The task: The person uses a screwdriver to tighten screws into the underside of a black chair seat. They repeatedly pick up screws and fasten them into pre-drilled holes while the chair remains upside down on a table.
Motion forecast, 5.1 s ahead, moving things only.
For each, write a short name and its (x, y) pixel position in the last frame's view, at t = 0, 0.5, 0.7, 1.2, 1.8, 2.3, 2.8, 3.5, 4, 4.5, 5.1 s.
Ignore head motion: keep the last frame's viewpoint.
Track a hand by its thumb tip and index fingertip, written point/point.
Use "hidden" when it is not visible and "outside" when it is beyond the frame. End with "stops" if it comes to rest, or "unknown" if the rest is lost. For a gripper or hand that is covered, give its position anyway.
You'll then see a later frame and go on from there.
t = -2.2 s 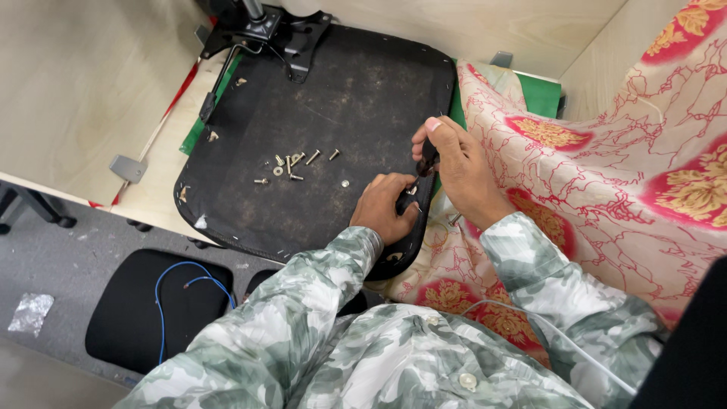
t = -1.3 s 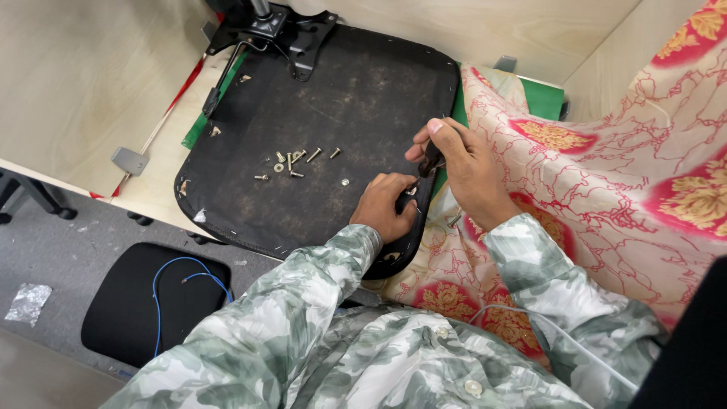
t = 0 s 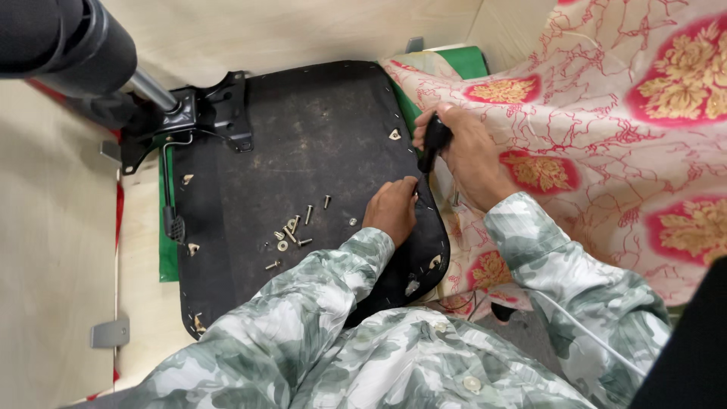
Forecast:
black-handled screwdriver: (431, 151) (423, 154) (429, 156) (445, 153) (428, 157) (435, 145) (428, 142) (434, 150) (436, 153) (431, 153) (433, 145)
left hand: (415, 196)/(414, 186) (417, 189)/(419, 178) (421, 193)/(423, 176) (418, 195)/(421, 177) (415, 187)/(421, 175) (418, 188)/(420, 180) (419, 189)/(422, 177) (417, 188)/(423, 175) (418, 187)/(423, 177) (420, 188)/(421, 178) (428, 193)/(426, 175)
right hand: (448, 104)/(423, 122) (430, 117)/(424, 131) (437, 118)/(443, 131) (475, 95)/(456, 127) (435, 130)/(431, 140) (469, 89)/(435, 113) (443, 96)/(425, 120) (453, 106)/(433, 131) (458, 110)/(437, 133) (439, 108)/(424, 135) (439, 95)/(427, 125)

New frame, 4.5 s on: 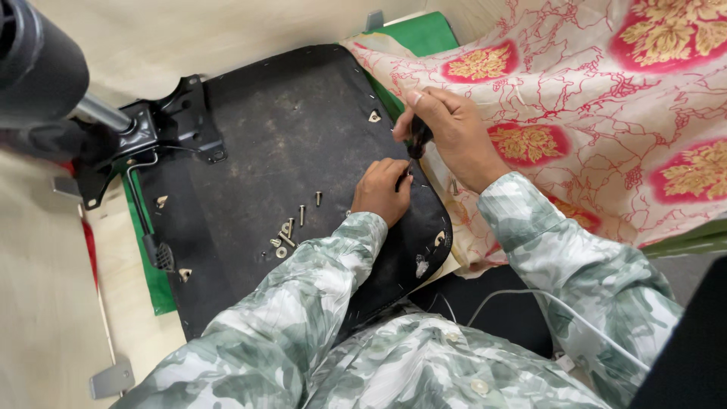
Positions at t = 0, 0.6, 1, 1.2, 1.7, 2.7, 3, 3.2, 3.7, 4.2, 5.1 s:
black-handled screwdriver: (417, 142) (418, 134) (428, 139) (436, 131) (436, 124) (422, 123) (422, 125) (423, 126) (424, 128) (421, 131) (419, 132)
left hand: (409, 176)/(408, 166) (418, 179)/(413, 162) (436, 181)/(427, 155) (430, 173)/(420, 166) (428, 173)/(418, 168) (419, 172)/(415, 162) stops
right hand: (417, 94)/(406, 124) (415, 80)/(407, 114) (432, 88)/(422, 123) (447, 66)/(448, 86) (452, 51)/(452, 69) (428, 64)/(410, 75) (429, 67)/(412, 78) (428, 67)/(412, 79) (428, 75)/(412, 87) (424, 76)/(408, 87) (420, 77)/(407, 86)

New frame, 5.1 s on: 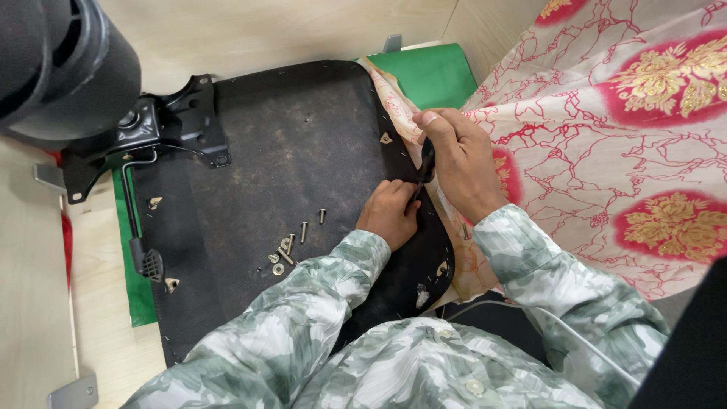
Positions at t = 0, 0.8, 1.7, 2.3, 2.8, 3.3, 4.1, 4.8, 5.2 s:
black-handled screwdriver: (426, 168) (429, 169) (436, 180) (462, 158) (427, 190) (428, 181) (439, 185) (433, 187) (425, 186)
left hand: (416, 203)/(416, 188) (415, 201)/(414, 191) (415, 209)/(416, 194) (415, 216)/(415, 201) (414, 214)/(412, 201) (417, 215)/(411, 199) (416, 216)/(414, 203) (414, 213)/(408, 206) (414, 219)/(410, 208)
right hand: (434, 116)/(418, 120) (439, 115)/(413, 126) (442, 135)/(427, 154) (490, 96)/(476, 119) (427, 152)/(417, 166) (419, 122)/(416, 156) (430, 145)/(422, 147) (444, 143)/(426, 158) (416, 147)/(399, 155)

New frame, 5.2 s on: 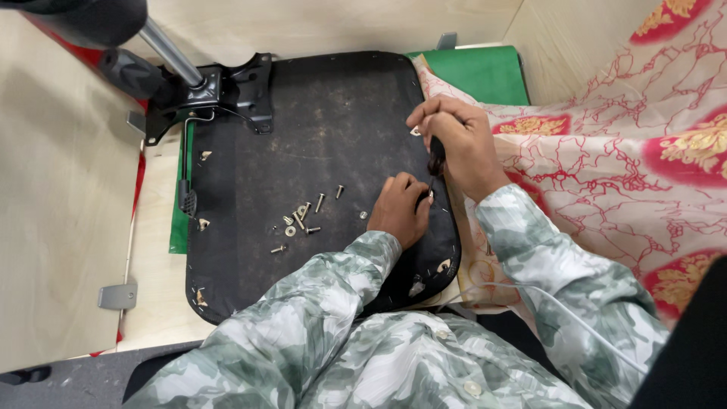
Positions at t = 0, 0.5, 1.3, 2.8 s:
black-handled screwdriver: (436, 160) (451, 151) (452, 160) (449, 161)
right hand: (432, 121)/(415, 127) (471, 95)/(444, 108) (453, 98)/(449, 133) (462, 112)/(438, 133)

